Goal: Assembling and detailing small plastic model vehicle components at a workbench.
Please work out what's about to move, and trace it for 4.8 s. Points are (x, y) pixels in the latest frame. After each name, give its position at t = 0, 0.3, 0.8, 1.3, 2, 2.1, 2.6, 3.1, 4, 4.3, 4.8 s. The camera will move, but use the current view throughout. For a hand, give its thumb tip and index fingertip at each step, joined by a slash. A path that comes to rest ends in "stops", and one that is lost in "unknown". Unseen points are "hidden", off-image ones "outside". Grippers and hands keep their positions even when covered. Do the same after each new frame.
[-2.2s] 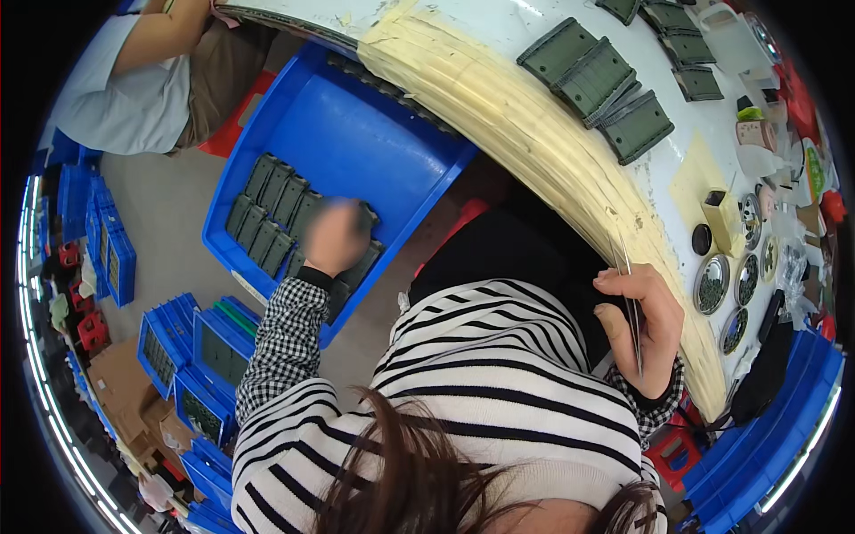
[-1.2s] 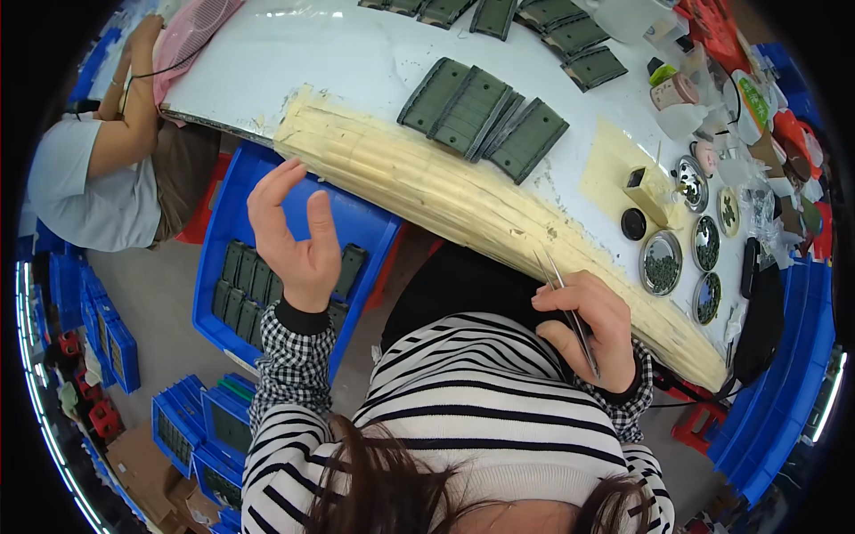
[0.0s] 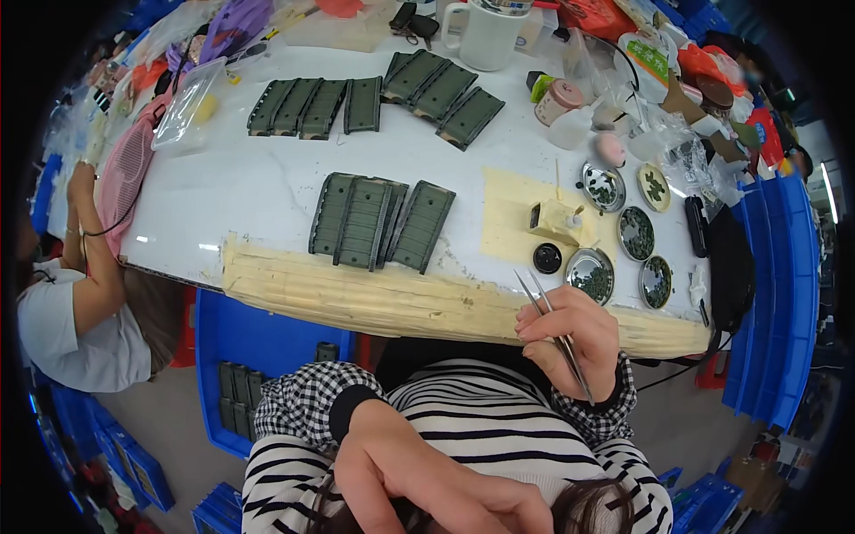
metal tweezers: (557, 336) (580, 321) (615, 330) (616, 326) (627, 309) (607, 302) (590, 329) (610, 327) (618, 291) (626, 294) (600, 355)
green model tank hull: (362, 104) (362, 104) (362, 104) (364, 105) (425, 221) (474, 270) (512, 295) (527, 308) (491, 289) (498, 289) (538, 323)
left hand: outside outside outside (377, 107)/(343, 113) (419, 268)/(424, 187) (460, 307)/(477, 237) (470, 293)/(522, 245) (485, 325)/(517, 261) (512, 279)/(500, 236) (508, 279)/(515, 280) (535, 279)/(547, 304)
right hand: (514, 349)/(527, 332) (539, 337)/(551, 319) (578, 333)/(588, 318) (596, 350)/(586, 315) (594, 307)/(607, 291) (552, 316)/(586, 293) (537, 337)/(580, 330) (554, 355)/(593, 334) (582, 280)/(585, 271) (589, 282)/(589, 270) (558, 352)/(560, 311)

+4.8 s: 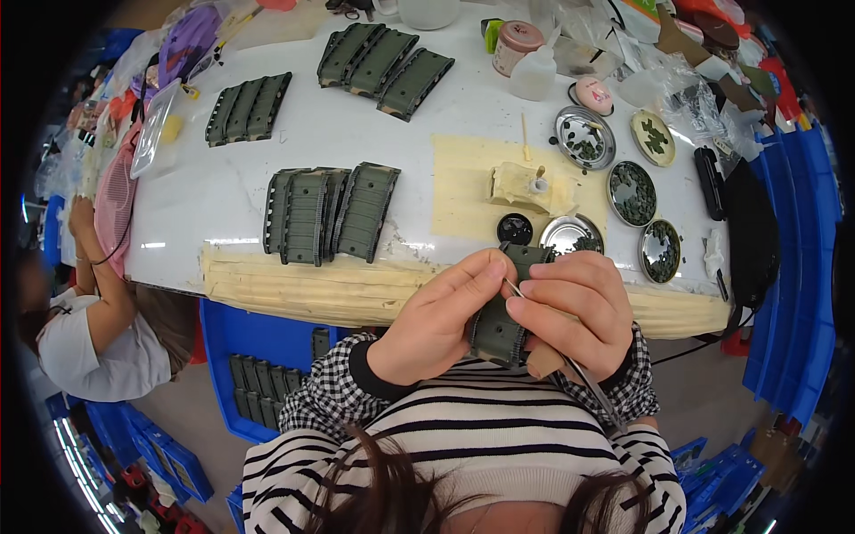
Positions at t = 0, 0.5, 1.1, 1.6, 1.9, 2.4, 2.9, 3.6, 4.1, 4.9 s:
metal tweezers: (568, 354) (601, 311) (598, 301) (590, 258) (583, 254) (600, 296) (588, 305) (583, 316) (577, 351) (586, 356)
green model tank hull: (505, 307) (499, 301) (496, 293) (416, 262) (416, 276) (420, 265) (428, 269) (433, 270) (437, 271) (460, 270)
left hand: (492, 258)/(509, 287) (483, 257)/(500, 296) (485, 258)/(498, 290) (433, 268)/(431, 206) (431, 268)/(431, 227) (423, 249)/(424, 217) (428, 249)/(435, 219) unknown
right hand: (517, 346)/(515, 299) (546, 311)/(531, 280) (552, 292)/(527, 282) (552, 236)/(540, 234) (539, 235)/(534, 231) (555, 278)/(539, 264) (534, 293)/(513, 282) (529, 298)/(513, 280) (518, 340)/(509, 303) (534, 335)/(527, 309)

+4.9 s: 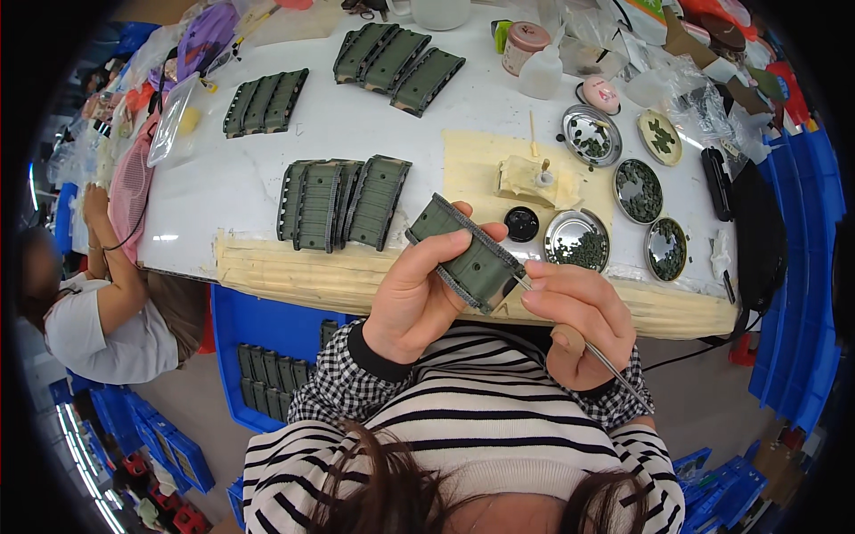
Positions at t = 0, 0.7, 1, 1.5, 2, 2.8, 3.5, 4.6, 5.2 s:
metal tweezers: (588, 344) (624, 268) (615, 262) (596, 317) (601, 298) (627, 269) (597, 255) (573, 328) (575, 327)
green model tank hull: (465, 254) (451, 246) (465, 255) (517, 296) (507, 292) (480, 271) (428, 253) hidden (456, 243)
left hand: (454, 235)/(466, 208) (454, 244)/(459, 211) (474, 253)/(451, 186) (500, 248)/(520, 276) (491, 249)/(508, 283) (479, 265)/(476, 207) (418, 237)/(427, 206) unknown
right hand: (537, 323)/(530, 294) (594, 253)/(588, 245) (581, 245)/(579, 239) (537, 319)/(533, 274) (558, 287)/(535, 273) (592, 247)/(564, 241) (554, 230)/(546, 224) (520, 314)/(502, 291) (520, 311)/(505, 287)

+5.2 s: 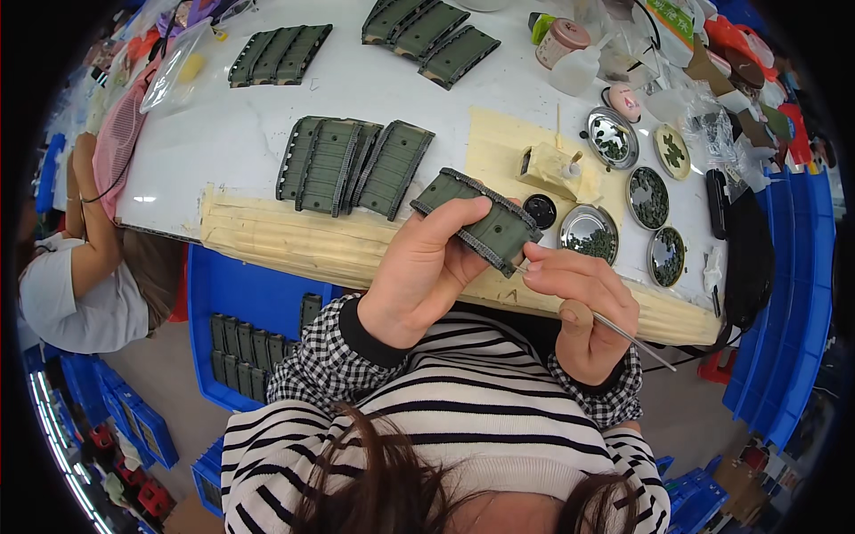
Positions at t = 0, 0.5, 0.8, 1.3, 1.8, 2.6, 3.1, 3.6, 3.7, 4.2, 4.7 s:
metal tweezers: (598, 318) (581, 345) (581, 351) (666, 301) (647, 329) (639, 310) (653, 203) (681, 211) (675, 224) (577, 318) (585, 294)
green model tank hull: (477, 222) (481, 221) (486, 226) (453, 178) (480, 147) (540, 333) (507, 261) (493, 227) (494, 231) (503, 250) (506, 251)
left hand: (480, 201)/(485, 186) (477, 196)/(486, 178) (481, 200)/(489, 183) (440, 161)/(460, 124) (407, 126)/(498, 149) (500, 272)/(553, 284) (500, 289)/(527, 228) (497, 234)/(487, 151) (497, 240)/(506, 184) (500, 240)/(511, 251) (507, 267)/(498, 174)
right hand: (544, 298)/(531, 272) (517, 348)/(523, 289) (521, 340)/(527, 295) (683, 341)/(643, 258) (632, 323)/(599, 257) (565, 346)/(622, 311) (656, 200)/(660, 193) (667, 195)/(672, 195) (653, 214)/(662, 205) (525, 261)/(538, 240) (558, 230)/(569, 215)

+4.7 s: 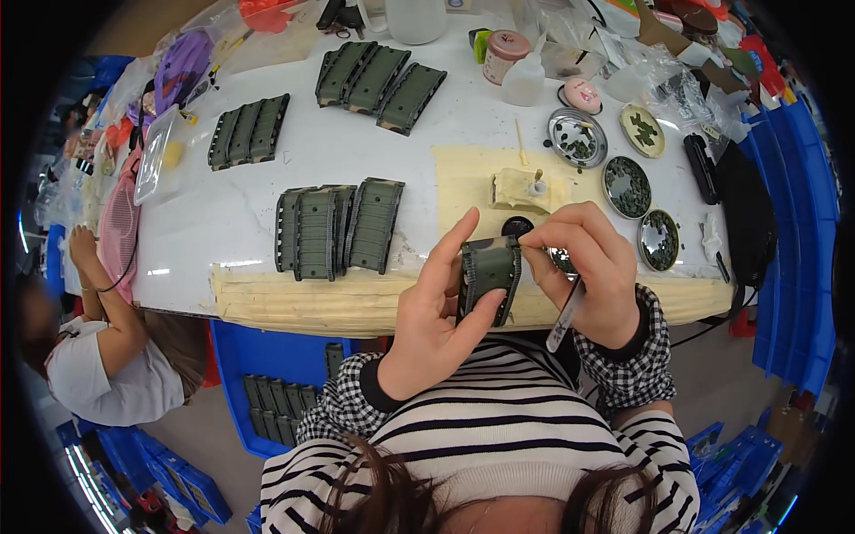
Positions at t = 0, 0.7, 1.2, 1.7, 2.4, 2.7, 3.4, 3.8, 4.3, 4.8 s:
metal tweezers: (568, 307) (544, 338) (619, 310) (682, 242) (573, 337) (542, 376) (540, 342) (536, 355) (645, 249) (662, 255)
green model tank hull: (488, 282) (492, 292) (490, 289) (497, 293) (501, 289) (493, 309) (488, 300) (494, 306) (485, 293) (477, 294)
left hand: (493, 296)/(465, 211) (499, 305)/(488, 229) (494, 306)/(475, 224) (507, 306)/(490, 226) (501, 293)/(510, 292) (488, 282)/(498, 301) (489, 308)/(489, 230) (496, 313)/(496, 237) (490, 302)/(479, 227) (479, 297)/(470, 231)
right hand: (532, 251)/(537, 237) (548, 284)/(537, 252) (580, 262)/(582, 240) (668, 234)/(673, 228) (514, 302)/(527, 286) (519, 325)/(512, 299) (525, 284)/(521, 257) (530, 294)/(519, 262) (636, 239)/(653, 205) (659, 249)/(658, 229)

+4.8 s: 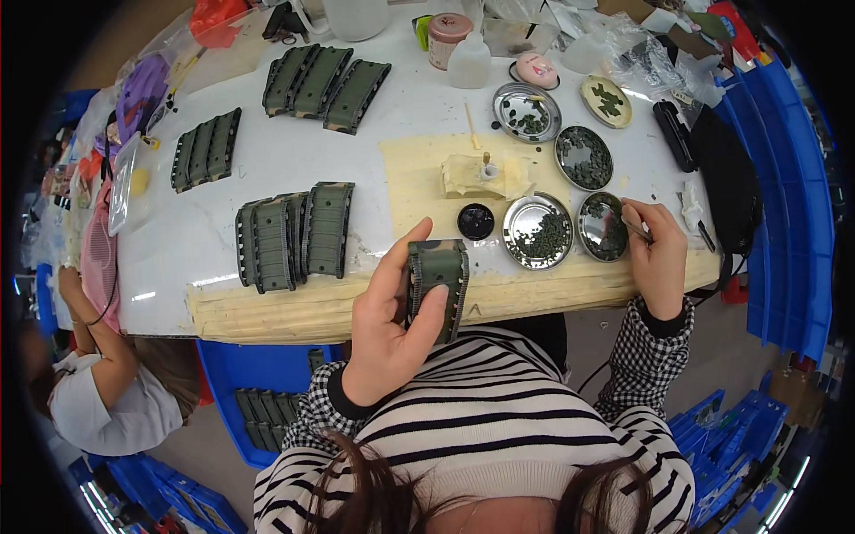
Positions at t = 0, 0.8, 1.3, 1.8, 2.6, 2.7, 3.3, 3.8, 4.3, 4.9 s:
metal tweezers: (639, 230) (521, 187) (588, 244) (580, 244) (574, 261) (576, 259) (588, 239) (549, 245) (531, 302) (589, 304)
green model tank hull: (436, 290) (430, 290) (439, 307) (438, 307) (429, 293) (430, 293) (428, 292) (417, 284) (420, 291) (454, 276)
thin glue applicator stick: (486, 159) (484, 162) (494, 225) (488, 225) (481, 237) (483, 235) (496, 213) (493, 173) stops
left hand: (439, 293)/(423, 225) (413, 260)/(442, 221) (415, 261)/(469, 235) (417, 262)/(469, 235) (450, 300)/(452, 229) (454, 301)/(453, 232) (453, 299)/(453, 231) (440, 293)/(435, 222) (446, 295)/(442, 226) (418, 296)/(435, 222)
right hand: (635, 223)/(631, 203) (504, 164)/(496, 147) (526, 200)/(507, 195) (516, 203)/(502, 196) (507, 218)/(501, 206) (507, 218)/(500, 206) (525, 190)/(516, 184) (499, 195)/(497, 169) (462, 263)/(452, 245) (530, 255)/(523, 245)

